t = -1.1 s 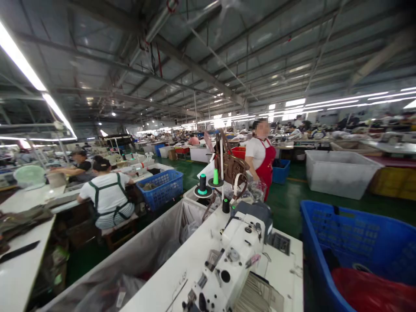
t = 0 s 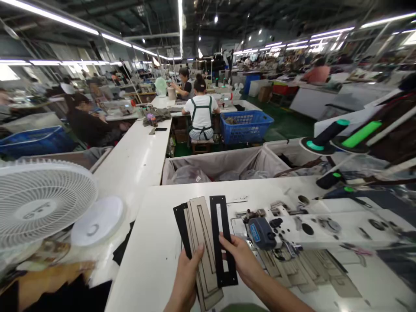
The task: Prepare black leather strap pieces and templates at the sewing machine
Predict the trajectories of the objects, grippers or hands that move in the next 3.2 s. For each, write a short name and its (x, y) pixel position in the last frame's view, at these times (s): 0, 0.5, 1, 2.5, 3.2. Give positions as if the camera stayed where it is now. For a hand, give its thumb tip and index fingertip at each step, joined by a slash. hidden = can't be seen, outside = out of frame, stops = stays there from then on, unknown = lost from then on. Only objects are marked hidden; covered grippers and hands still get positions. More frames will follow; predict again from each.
bunch of black slotted leather pieces: (200, 250) (203, 236) (204, 217) (179, 236) (155, 259)
small bunch of black leather pieces: hidden hidden hidden (237, 221) (233, 249)
right hand: (220, 236)/(214, 239) (218, 234)/(212, 222) (221, 224)/(212, 213) (238, 218)/(238, 228) (223, 235)/(218, 232)

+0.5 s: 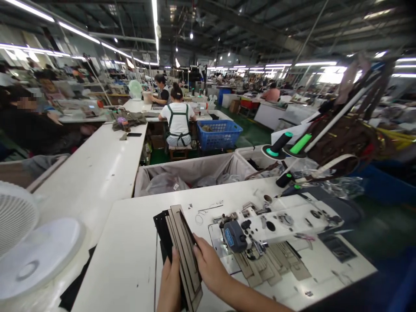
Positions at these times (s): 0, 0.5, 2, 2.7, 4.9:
bunch of black slotted leather pieces: (179, 253) (181, 231) (152, 258) (119, 295) (224, 261)
small bunch of black leather pieces: hidden hidden (215, 230) (212, 260) (173, 252)
right hand: (194, 248)/(189, 235) (197, 236)/(188, 225) (213, 228)/(213, 239) (199, 249)/(195, 245) (301, 269)/(295, 268)

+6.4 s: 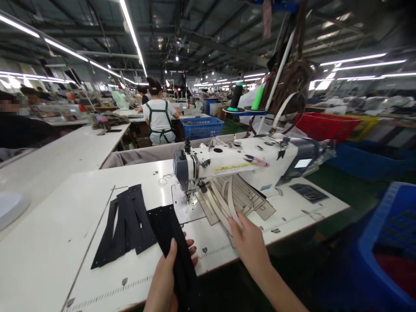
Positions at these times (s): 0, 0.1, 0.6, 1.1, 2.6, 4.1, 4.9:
bunch of black slotted leather pieces: (174, 251) (183, 255) (158, 258) (131, 224) (123, 218) stops
few beige-backed leather strips: (226, 206) (230, 216) hidden hidden hidden hidden hidden
left hand: (179, 239)/(184, 236) (187, 240)/(193, 239) (159, 234)/(168, 239) (112, 223)/(95, 223) (207, 205)/(210, 205) (226, 203)/(212, 202) (221, 200)/(213, 205)
right hand: (231, 219)/(229, 224) (237, 239)/(231, 233) (188, 310)/(183, 275) (141, 226)/(140, 215) (218, 210)/(225, 206) (233, 218)/(233, 218) (227, 211)/(224, 198)

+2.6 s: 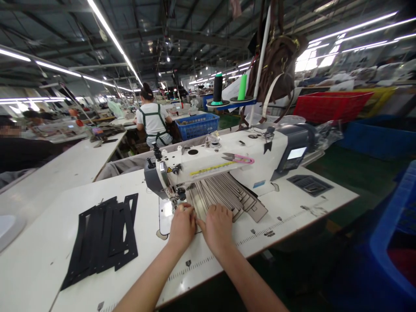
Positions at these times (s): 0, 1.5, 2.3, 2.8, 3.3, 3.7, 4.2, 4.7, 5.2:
bundle of black leather strap pieces: hidden (207, 206) (201, 204) (201, 204) (194, 215) (163, 257) (128, 275) (101, 233) (103, 235)
left hand: (191, 214)/(196, 212) (210, 210)/(197, 209) (204, 208)/(197, 213) (204, 207)/(197, 213) (191, 221)/(192, 223) (149, 280)/(152, 273) (123, 299)/(127, 291) (97, 247)/(90, 241) (188, 227)/(191, 214)
right hand: (202, 218)/(210, 213) (219, 226)/(219, 225) (210, 219)/(209, 204) (210, 219)/(208, 204) (211, 216)/(206, 208) (210, 221)/(210, 212) (208, 225)/(209, 217) (207, 225)/(208, 216) (214, 218)/(224, 212)

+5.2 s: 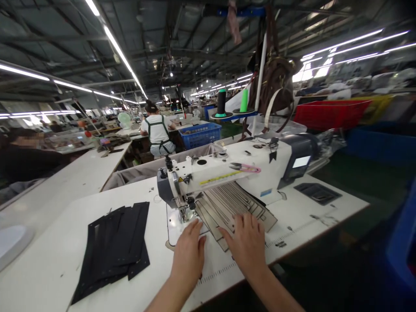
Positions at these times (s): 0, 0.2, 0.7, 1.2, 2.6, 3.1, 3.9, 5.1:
thin bundle of black leather strap pieces: hidden hidden hidden hidden (197, 241) (196, 243) (201, 244) (146, 289)
left hand: (198, 237)/(201, 223) (205, 233)/(211, 223) (208, 222)/(211, 229) (201, 218)/(207, 223) (195, 228)/(196, 220) (195, 228)/(195, 221) (205, 235)/(201, 227) (161, 280)/(160, 267)
right hand: (224, 227)/(234, 221) (225, 236)/(231, 233) (220, 237)/(217, 234) (215, 222)/(217, 220) (229, 222)/(236, 216) (231, 223)/(231, 218) (224, 237)/(221, 233) unknown

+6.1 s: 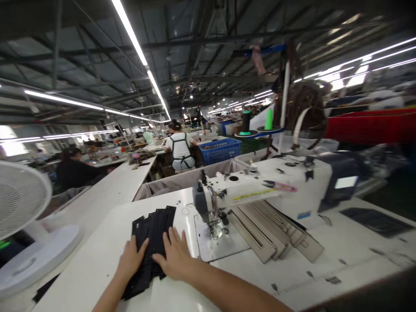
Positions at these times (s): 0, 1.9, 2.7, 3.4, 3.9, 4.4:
stack of beige-backed leather pieces: (273, 228) (267, 268) (265, 267) (266, 265) (268, 265) (263, 260)
thin bundle of black leather strap pieces: (153, 247) (162, 241) stops
batch of black leather strap pieces: hidden hidden (244, 274) (250, 276) (244, 272) (217, 281)
left hand: (147, 241)/(137, 239) (259, 252)/(251, 255) (247, 256)/(247, 263) (256, 263)/(247, 262) (244, 267)/(248, 260) (220, 276)/(220, 270)
right hand: (155, 259)/(166, 236) (259, 254)/(269, 229) (258, 255)/(268, 231) (259, 254)/(268, 231) (260, 258)/(267, 229) (259, 259)/(266, 236)

